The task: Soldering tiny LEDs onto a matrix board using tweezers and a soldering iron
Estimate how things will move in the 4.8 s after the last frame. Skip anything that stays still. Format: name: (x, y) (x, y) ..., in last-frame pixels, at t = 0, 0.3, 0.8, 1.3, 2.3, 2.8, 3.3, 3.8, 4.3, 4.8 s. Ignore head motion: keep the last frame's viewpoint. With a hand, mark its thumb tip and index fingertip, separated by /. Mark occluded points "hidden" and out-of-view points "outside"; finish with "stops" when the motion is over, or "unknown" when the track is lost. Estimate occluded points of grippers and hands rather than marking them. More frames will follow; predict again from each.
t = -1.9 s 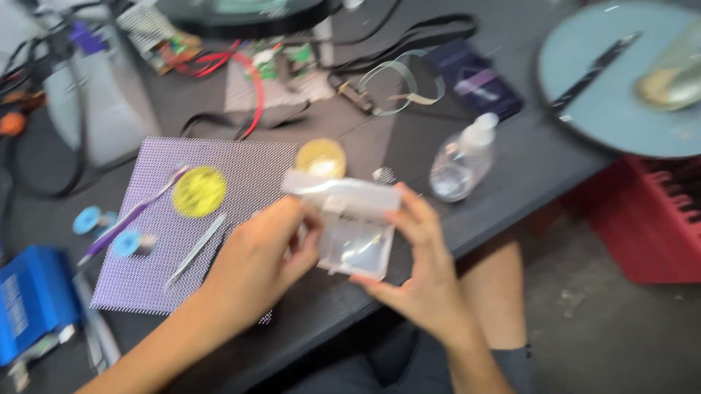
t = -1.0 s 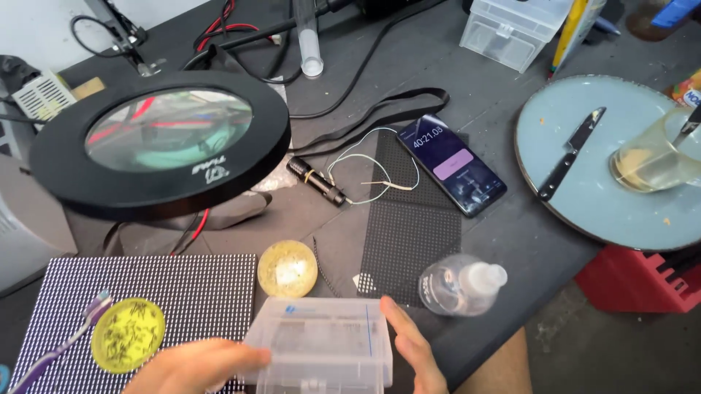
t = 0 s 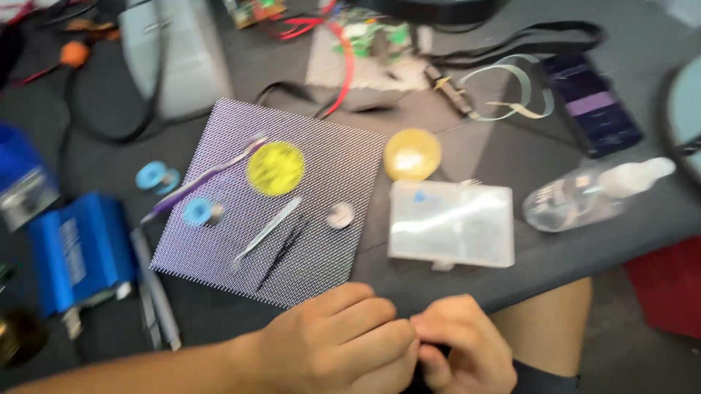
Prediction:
curved-tip perforated metal tweezers: (267, 231) (267, 231) (267, 231) (278, 225) (297, 279) (302, 293) (304, 293) (303, 303) (301, 309) (300, 314)
left hand: (410, 340)/(394, 348) (360, 333)/(342, 346) (290, 277)/(296, 268) (255, 247)/(264, 220) (310, 288)/(317, 277) (323, 295)/(320, 278) (323, 294)/(320, 277) (325, 297)/(323, 283) stops
right hand: (425, 349)/(419, 327) (371, 338)/(365, 327) (350, 328)/(346, 321) (359, 322)/(360, 311) (351, 298)/(353, 292) stops

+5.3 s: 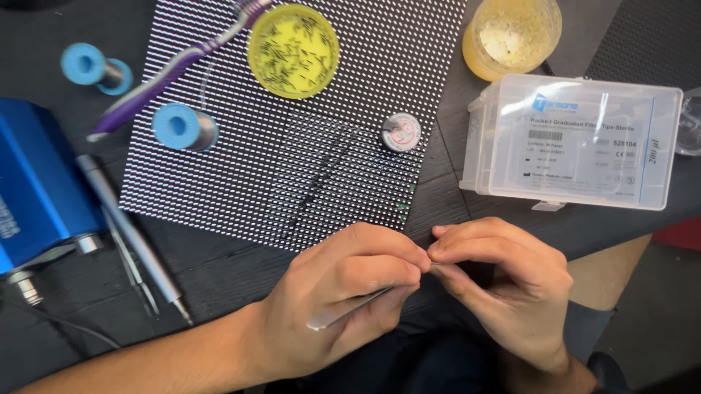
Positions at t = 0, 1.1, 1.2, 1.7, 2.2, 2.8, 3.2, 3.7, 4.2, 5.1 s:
curved-tip perforated metal tweezers: (356, 303) (253, 185) stops
straight metal tweezers: (130, 264) (130, 264) (130, 264) (151, 286) (184, 322) (356, 294) (357, 290) (364, 299) (364, 304) (360, 308)
left hand: (409, 286)/(413, 273) (98, 246)/(42, 236) (78, 269)/(33, 272) (112, 314)/(101, 300) outside (404, 335)/(385, 327) (397, 324)/(365, 312) (407, 338)/(370, 326) (405, 340)/(368, 334) (403, 363)/(366, 345)
right hand: (433, 262)/(438, 255) (425, 292)/(437, 298) (423, 287)/(435, 297) (418, 295)/(428, 297) (419, 307)/(432, 306) (435, 304)/(444, 290) (447, 307)/(456, 291) (454, 324)/(458, 308) (453, 329)/(452, 307) (458, 338)/(457, 319)

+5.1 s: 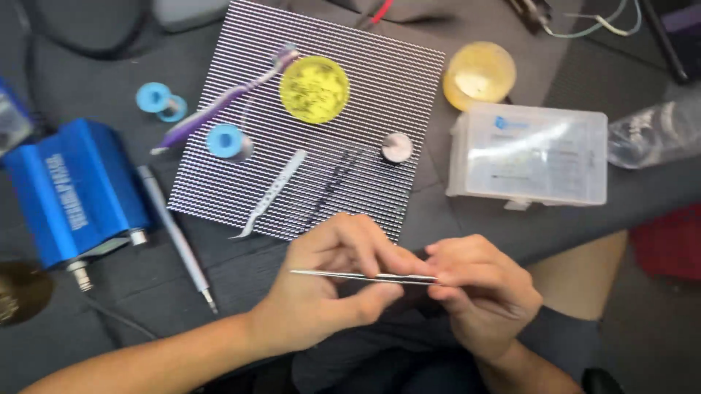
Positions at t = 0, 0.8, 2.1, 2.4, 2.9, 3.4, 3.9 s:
straight metal tweezers: (364, 277) (380, 277) (381, 268) (382, 270) (380, 268) (386, 270) (386, 273)
left hand: (395, 291)/(369, 274) (406, 292)/(385, 282) (408, 282)/(387, 272) (411, 285)/(389, 271) (406, 282)/(384, 269) (412, 284)/(389, 271) (417, 286)/(397, 273)

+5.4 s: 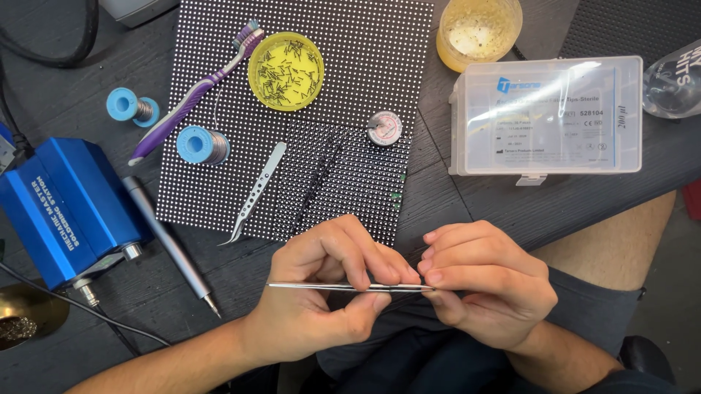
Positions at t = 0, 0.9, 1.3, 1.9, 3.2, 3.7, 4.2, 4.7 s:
straight metal tweezers: (350, 287) (352, 283) (353, 284) (355, 287) (355, 286) (352, 285) (356, 296) (357, 303)
left hand: (386, 299)/(362, 289) (388, 296)/(359, 283) (388, 298)/(362, 284) (389, 297)/(361, 290) (389, 295)/(361, 288) (388, 294)/(360, 287) (395, 301)/(367, 297) (400, 304)/(369, 304)

